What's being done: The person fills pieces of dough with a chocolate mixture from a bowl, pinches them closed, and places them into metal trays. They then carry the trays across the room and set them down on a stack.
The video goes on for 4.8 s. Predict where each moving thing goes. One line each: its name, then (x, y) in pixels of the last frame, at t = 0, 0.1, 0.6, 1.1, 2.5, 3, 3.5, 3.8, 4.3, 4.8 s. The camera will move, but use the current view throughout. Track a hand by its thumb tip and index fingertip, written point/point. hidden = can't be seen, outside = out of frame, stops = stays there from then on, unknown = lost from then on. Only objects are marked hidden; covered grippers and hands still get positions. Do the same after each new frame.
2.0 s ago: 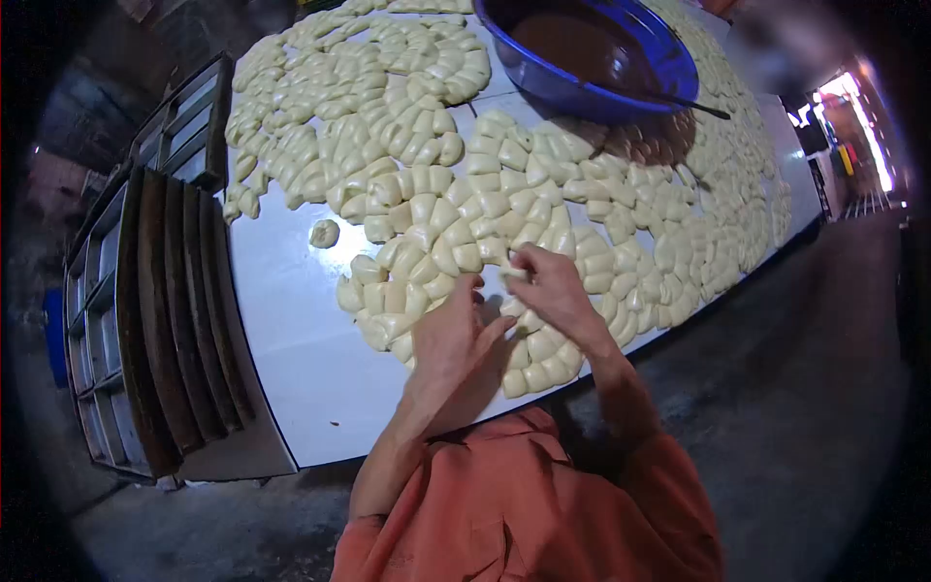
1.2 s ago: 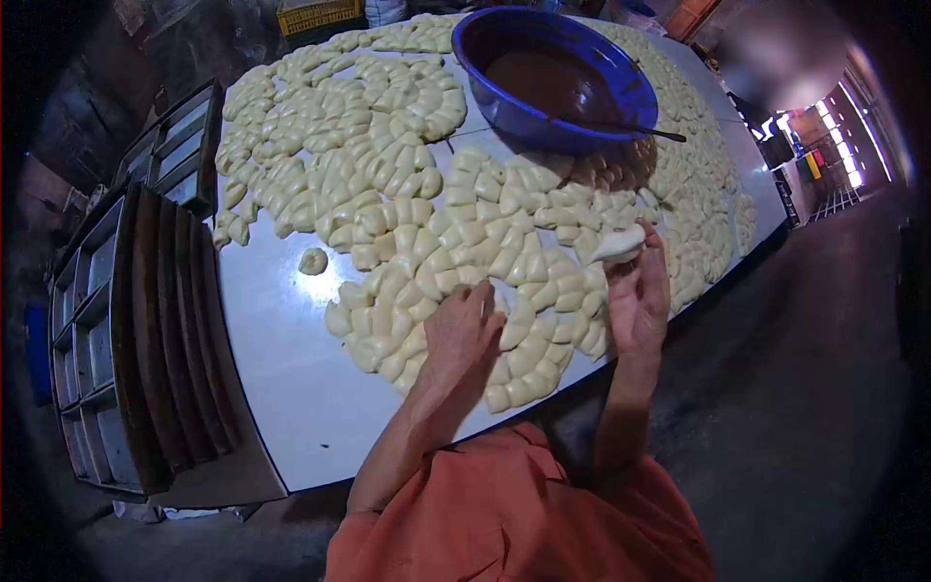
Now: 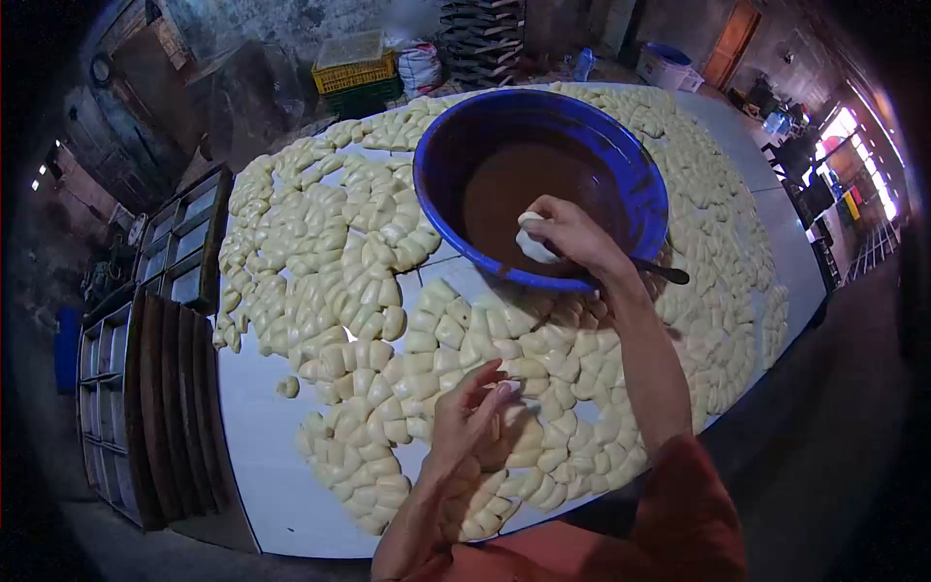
pale dough piece: (535, 240) (527, 242) (522, 251) (471, 344) (321, 483) (294, 501) stops
pale dough piece: hidden hidden hidden hidden hidden hidden (423, 481) (440, 455) (458, 440) (470, 415)
left hand: (506, 392)/(494, 361) (493, 396)/(487, 372) (489, 401)/(485, 383) (438, 370)/(465, 357) (301, 497)/(303, 481) (278, 509)/(277, 496) (324, 504)/(303, 485) (435, 492)/(413, 457) (441, 453)/(444, 440) (446, 423)/(415, 382)
right hand: (528, 224)/(526, 226) (517, 239)/(522, 237) (502, 239)/(504, 246) (466, 321)/(456, 320) (294, 481)/(306, 475) (287, 515)/(281, 501) (423, 488)/(425, 466) (430, 449)/(430, 430) (458, 447)/(455, 433) (463, 426)/(474, 390)

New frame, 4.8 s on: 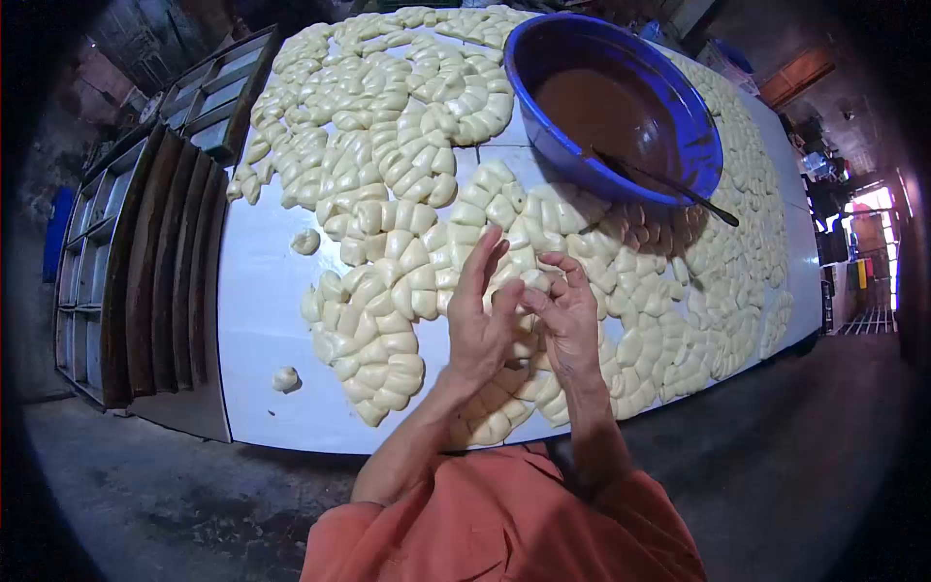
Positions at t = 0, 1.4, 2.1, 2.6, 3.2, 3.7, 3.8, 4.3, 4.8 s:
pale dough piece: (532, 285) (609, 154) (589, 132) (469, 235) (350, 314) (332, 333) (330, 339) (263, 351) (270, 368)
left hand: (516, 282)/(487, 233) (559, 266)/(540, 222) (521, 256)/(521, 243) (427, 244)/(444, 241) (314, 290)/(326, 280) (310, 336)/(316, 316) (315, 350)/(318, 328) (249, 392)/(247, 382) (272, 397)/(263, 384)
right hand: (526, 293)/(540, 260) (626, 133)/(616, 133) (587, 119)/(583, 127) (486, 211)/(471, 200) (329, 305)/(331, 292) (312, 322)/(319, 312) (306, 328)/(318, 319) (253, 363)/(251, 347) (274, 374)/(271, 354)

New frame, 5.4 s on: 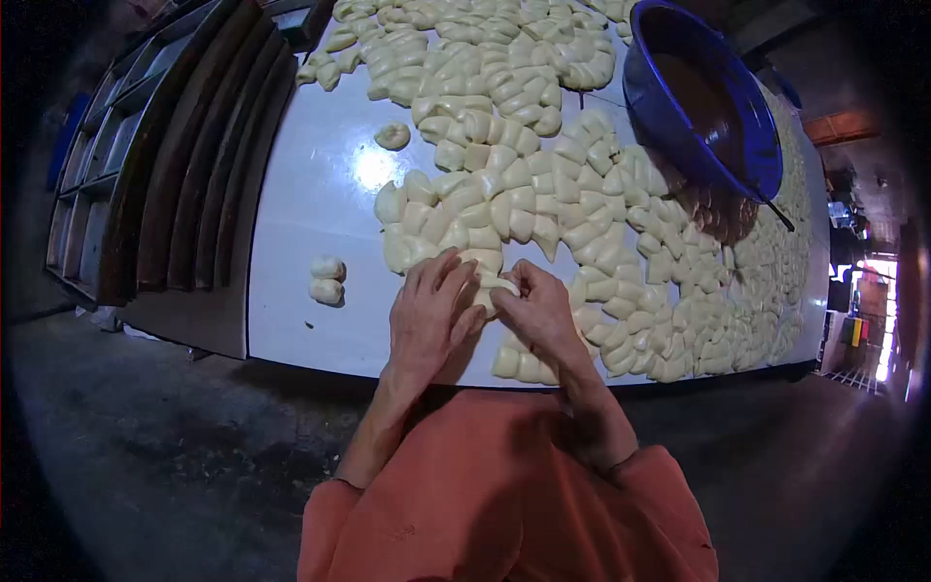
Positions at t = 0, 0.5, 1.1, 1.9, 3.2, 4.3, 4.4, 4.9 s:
pale dough piece: (495, 290) (521, 286) (595, 302) (619, 240) (713, 125) (441, 212) (437, 199) (379, 249)
left hand: (476, 310)/(469, 267) (491, 286)/(513, 251) (509, 299)/(520, 267) (605, 218)/(576, 199) (656, 199)/(646, 188) (427, 190)/(434, 179) (434, 210)/(439, 189) (373, 239)/(380, 230)
right hand: (499, 293)/(509, 292) (512, 283)/(522, 272) (591, 291)/(586, 275) (617, 250)/(622, 230) (718, 98)/(712, 105) (452, 234)/(440, 199) (453, 209)/(448, 185) (378, 240)/(381, 218)

